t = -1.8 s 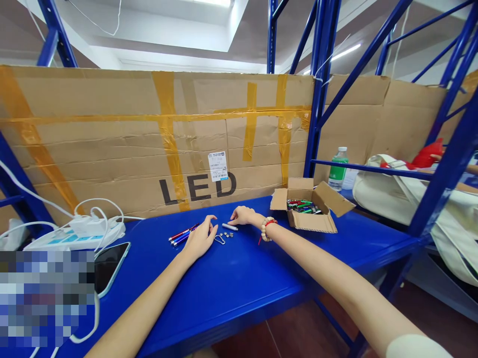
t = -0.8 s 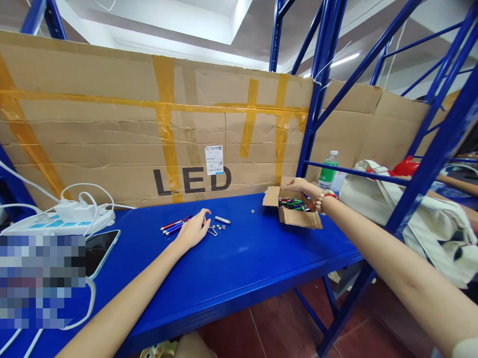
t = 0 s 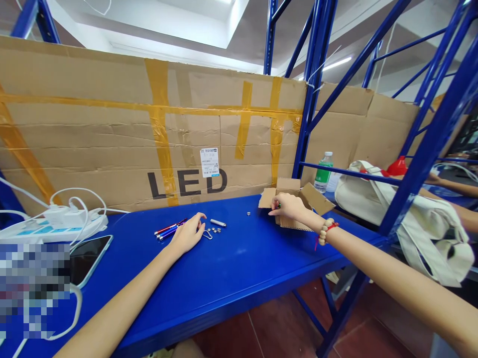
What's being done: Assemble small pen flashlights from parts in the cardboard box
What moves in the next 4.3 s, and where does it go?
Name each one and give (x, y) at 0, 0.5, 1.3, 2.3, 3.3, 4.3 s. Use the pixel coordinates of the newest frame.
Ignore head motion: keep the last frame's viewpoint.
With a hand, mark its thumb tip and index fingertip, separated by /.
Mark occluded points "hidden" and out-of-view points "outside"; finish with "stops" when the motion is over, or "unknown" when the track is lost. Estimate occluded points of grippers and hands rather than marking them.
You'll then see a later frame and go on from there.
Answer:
small open cardboard box of parts: (294, 208) (302, 200) (303, 198) stops
right hand: (270, 213)/(274, 210) (291, 212)/(295, 207) (293, 214)/(302, 204) (277, 211)/(275, 205) (217, 220)/(219, 219) (207, 225)/(211, 223)

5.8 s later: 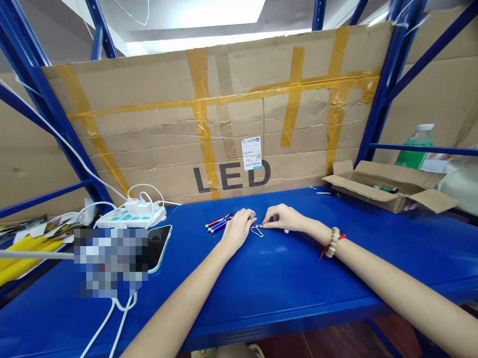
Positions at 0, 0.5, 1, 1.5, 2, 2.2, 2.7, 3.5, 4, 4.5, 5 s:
right hand: (264, 226)/(263, 226) (266, 227)/(266, 225) (255, 208)/(252, 208) (253, 213)/(252, 214) (252, 219)/(252, 218) (254, 215)/(256, 215) (263, 226)/(262, 224) (262, 225)/(262, 225) (262, 220)/(262, 220) (253, 213)/(253, 214) (257, 216)/(250, 213)

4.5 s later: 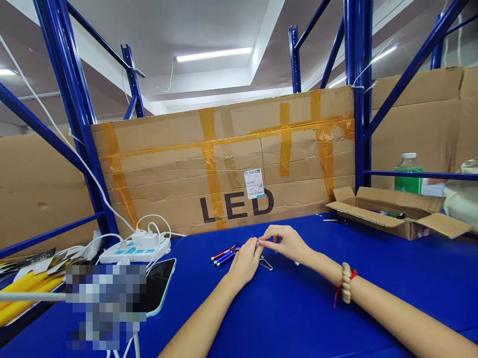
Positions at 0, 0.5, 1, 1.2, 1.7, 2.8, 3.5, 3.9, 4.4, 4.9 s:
left hand: (261, 244)/(262, 251) (258, 241)/(256, 250) (260, 244)/(257, 252) (261, 245)/(259, 253) (259, 246)/(261, 251) (250, 235)/(251, 244) (254, 239)/(254, 247) (257, 242)/(257, 249) stops
right hand: (260, 242)/(260, 244) (264, 246)/(257, 243) (264, 257)/(262, 257) (263, 257)/(264, 257) (262, 255)/(263, 254) (261, 252)/(257, 250) (259, 257)/(258, 255) (261, 255)/(261, 255) (261, 238)/(259, 238) (259, 243)/(256, 243)

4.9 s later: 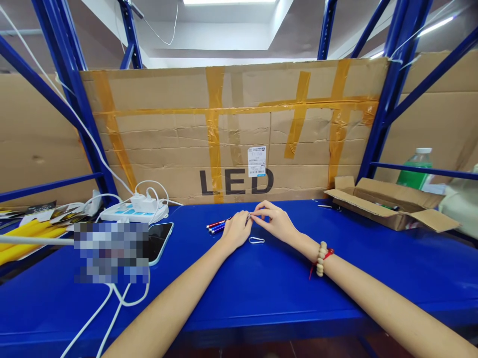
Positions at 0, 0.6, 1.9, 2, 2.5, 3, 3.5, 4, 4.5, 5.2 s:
right hand: (255, 217)/(251, 217) (262, 208)/(260, 209) (267, 239)/(270, 234) (266, 238)/(270, 234) (263, 236)/(268, 233) (265, 234)/(267, 232) (265, 235)/(265, 232) (272, 226)/(270, 222) (272, 218)/(270, 215) (264, 211)/(262, 212)

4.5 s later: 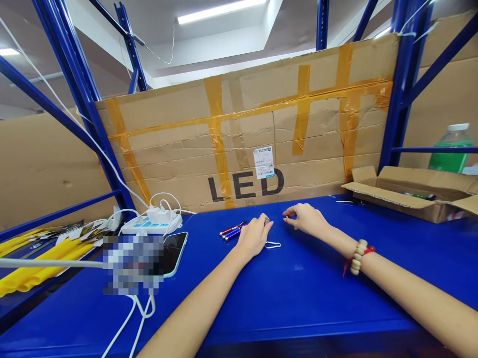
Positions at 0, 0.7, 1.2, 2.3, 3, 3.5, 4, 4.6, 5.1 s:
right hand: (287, 219)/(284, 217) (277, 214)/(275, 214) (276, 220)/(273, 217) (273, 223)/(270, 224) (273, 229)/(275, 230) stops

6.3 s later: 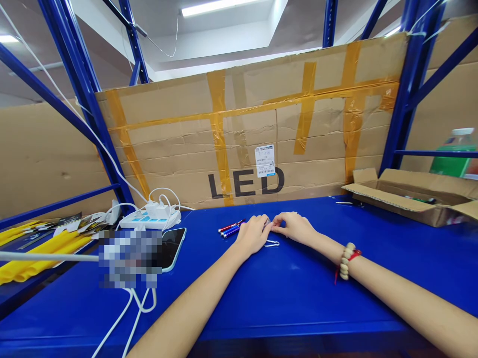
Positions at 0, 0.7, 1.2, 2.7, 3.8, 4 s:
right hand: (271, 227)/(274, 229) (271, 227)/(273, 229) (272, 215)/(273, 217) (273, 211)/(272, 213) (273, 215)/(271, 216) (273, 216)/(271, 217)

